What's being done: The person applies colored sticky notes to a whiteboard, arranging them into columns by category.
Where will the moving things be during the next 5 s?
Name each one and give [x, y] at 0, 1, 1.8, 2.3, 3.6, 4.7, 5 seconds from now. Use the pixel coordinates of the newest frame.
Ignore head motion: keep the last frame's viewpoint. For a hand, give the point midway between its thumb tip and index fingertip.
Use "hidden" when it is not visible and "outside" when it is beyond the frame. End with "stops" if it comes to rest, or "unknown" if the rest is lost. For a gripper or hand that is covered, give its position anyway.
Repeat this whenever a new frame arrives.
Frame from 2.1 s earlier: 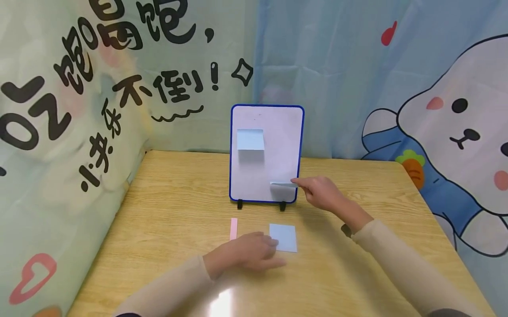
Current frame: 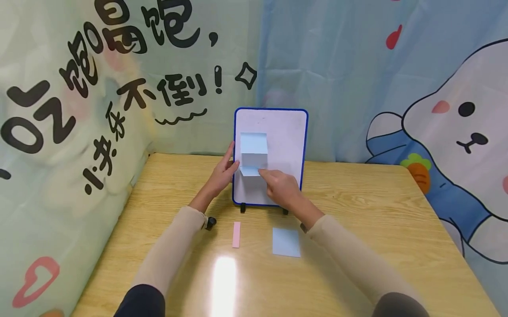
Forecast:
light blue square sticky note: [251, 172] [251, 174] [249, 178] [243, 179] [252, 177] stops
right hand: [278, 174] [276, 179] [267, 183] [257, 179] [276, 180] [279, 181] [281, 182]

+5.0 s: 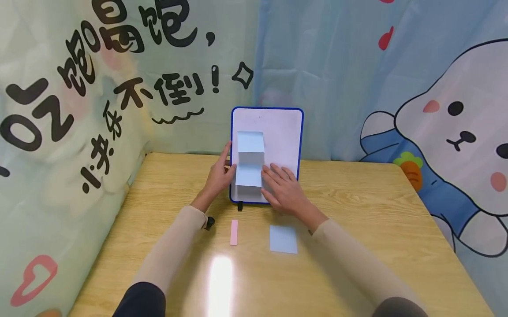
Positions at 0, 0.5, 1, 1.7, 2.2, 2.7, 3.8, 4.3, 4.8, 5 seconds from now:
left hand: [251, 152] [242, 158] [230, 180] [233, 195] unknown
right hand: [278, 180] [306, 179] [328, 186] [328, 194] [314, 195] [270, 205] [248, 232] stops

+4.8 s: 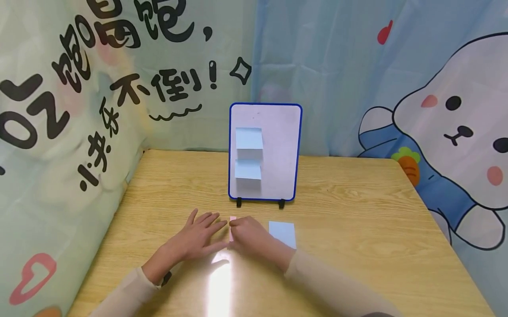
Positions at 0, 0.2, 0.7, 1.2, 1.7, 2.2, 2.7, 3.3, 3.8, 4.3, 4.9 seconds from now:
narrow pink sticky note: [232, 229] [232, 229] [232, 229] [232, 229] [232, 228] [232, 227] [231, 227] [231, 221] [232, 220] [235, 214] [248, 204]
left hand: [245, 227] [244, 228] [245, 229] [245, 239] [250, 242] [249, 242] [247, 243] [251, 242] stops
right hand: [249, 234] [249, 231] [252, 233] [251, 230] [250, 232] [251, 233] [249, 228] [249, 220] [249, 214] [254, 204] [266, 198]

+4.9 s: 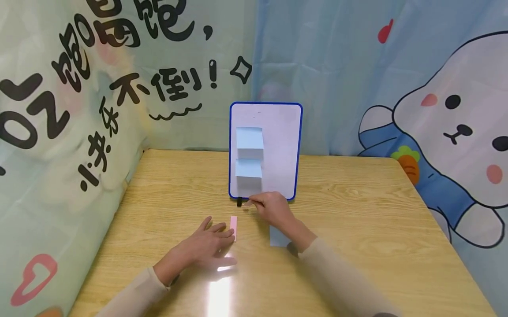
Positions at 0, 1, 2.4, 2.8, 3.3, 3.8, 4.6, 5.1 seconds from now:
narrow pink sticky note: [248, 203] [282, 149] [281, 138] [281, 139] hidden hidden [281, 135] [282, 135]
left hand: [253, 242] [254, 240] [273, 205] [293, 154] [300, 144] [303, 144] unknown
right hand: [267, 197] [300, 151] [297, 147] [296, 147] stops

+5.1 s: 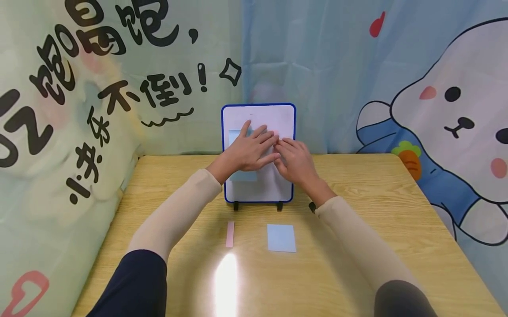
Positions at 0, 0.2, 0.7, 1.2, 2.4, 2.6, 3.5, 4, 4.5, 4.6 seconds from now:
left hand: [292, 147] [293, 146] [293, 147] [268, 147] unknown
right hand: [288, 151] [288, 152] [288, 159] [302, 166] [319, 189] [320, 192] [316, 194] [312, 198] [289, 204] [282, 207]

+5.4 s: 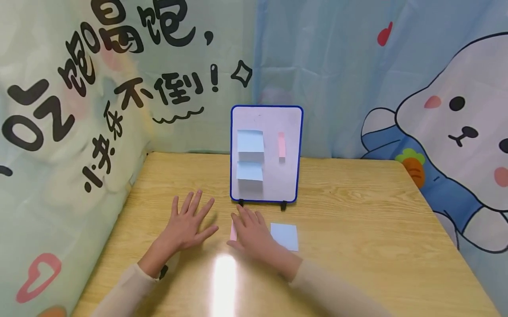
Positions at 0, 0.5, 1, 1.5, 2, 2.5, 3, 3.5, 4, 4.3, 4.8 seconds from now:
narrow pink sticky note: [233, 231] [233, 231] [233, 231] [233, 231] [233, 231] [232, 231] [232, 225] [233, 219] [234, 214] [234, 209] [254, 198]
right hand: [248, 223] [248, 235] [251, 236] [250, 235] [252, 234] [252, 229] [251, 221] [252, 211] [254, 205] [252, 204] [275, 197]

